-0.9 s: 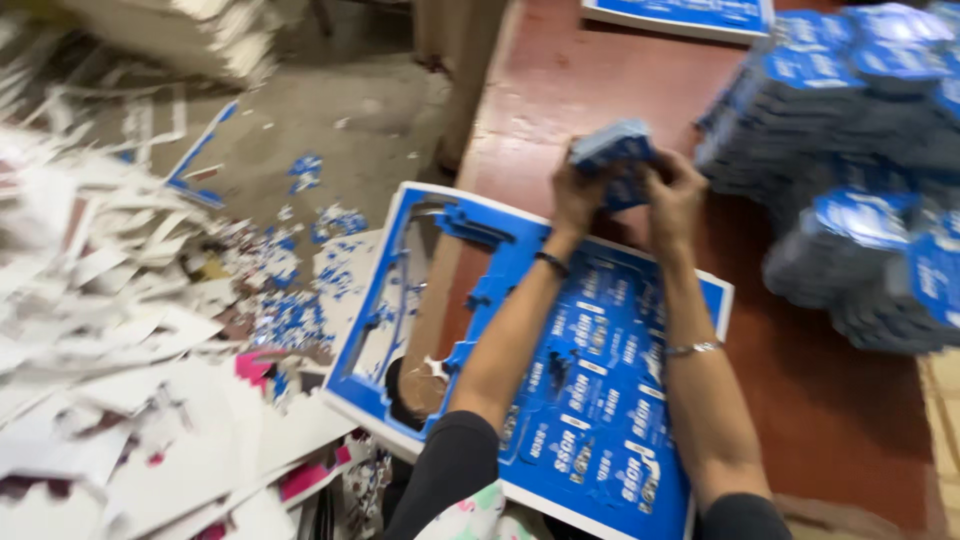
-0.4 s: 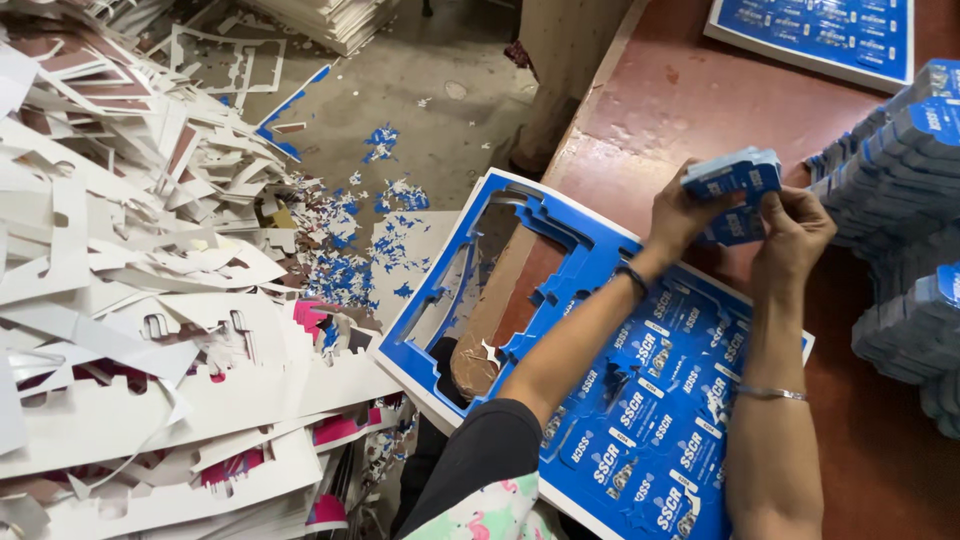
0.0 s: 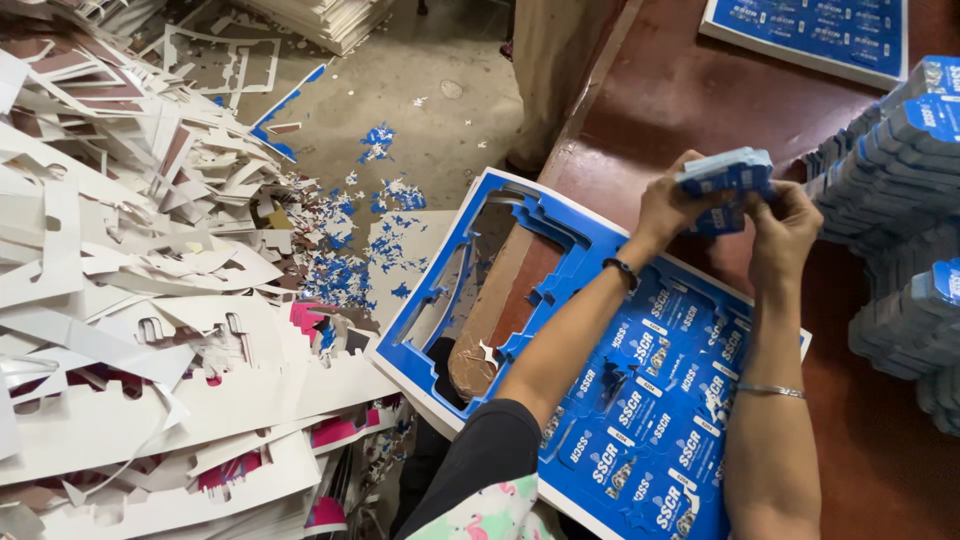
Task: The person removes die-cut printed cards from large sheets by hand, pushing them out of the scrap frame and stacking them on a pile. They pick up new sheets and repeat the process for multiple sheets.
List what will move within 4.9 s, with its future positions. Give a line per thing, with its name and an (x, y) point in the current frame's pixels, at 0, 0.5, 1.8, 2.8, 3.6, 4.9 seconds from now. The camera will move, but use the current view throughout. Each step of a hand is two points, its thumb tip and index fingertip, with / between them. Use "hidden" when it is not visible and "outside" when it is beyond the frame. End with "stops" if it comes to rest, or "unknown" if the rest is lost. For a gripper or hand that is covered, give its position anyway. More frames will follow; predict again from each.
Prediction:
bundle of blue die-cut cards: (726, 187) (726, 183) (758, 207) (768, 170) (773, 160) hidden
batch of large blue die-cut sheets with white borders: (590, 360) (590, 360) (590, 360) (590, 360) (590, 360) (596, 388)
left hand: (731, 193)/(711, 171) (710, 178)/(715, 166) (686, 216)/(719, 167) (710, 192)/(665, 155) (709, 191)/(673, 156) (656, 447)/(646, 439)
right hand: (751, 194)/(756, 189) (900, 208)/(896, 206) (775, 239)/(818, 189) (762, 196)/(766, 195) (755, 203)/(790, 206) (765, 455)/(794, 434)

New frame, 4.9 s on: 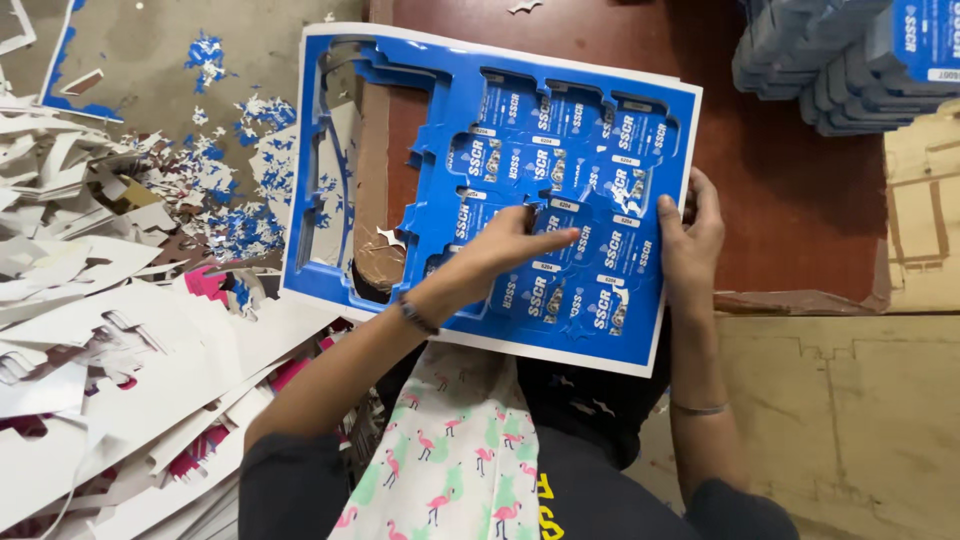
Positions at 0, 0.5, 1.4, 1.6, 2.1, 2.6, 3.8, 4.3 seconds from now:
bundle of blue die-cut cards: (546, 264) (540, 228) (541, 211) (355, 203) (586, 240) (580, 236) (453, 186) (605, 119)
batch of large blue die-cut sheets with white borders: (487, 195) (502, 177) (483, 182) (487, 161) (469, 164) (482, 154) (483, 172) (489, 160)
left hand: (563, 228)/(557, 229) (565, 222)/(560, 212) (569, 220)/(597, 211) (304, 185)/(358, 140) (628, 220)/(592, 190) (619, 202)/(559, 159) (455, 190)/(474, 159) (625, 99)/(637, 99)
right hand: (664, 196)/(685, 166) (616, 200)/(637, 173) (616, 148)/(623, 157) (619, 145)/(627, 157) (645, 157)/(651, 129) (667, 155)/(665, 137) (664, 136)/(653, 147) (677, 139)/(654, 144)

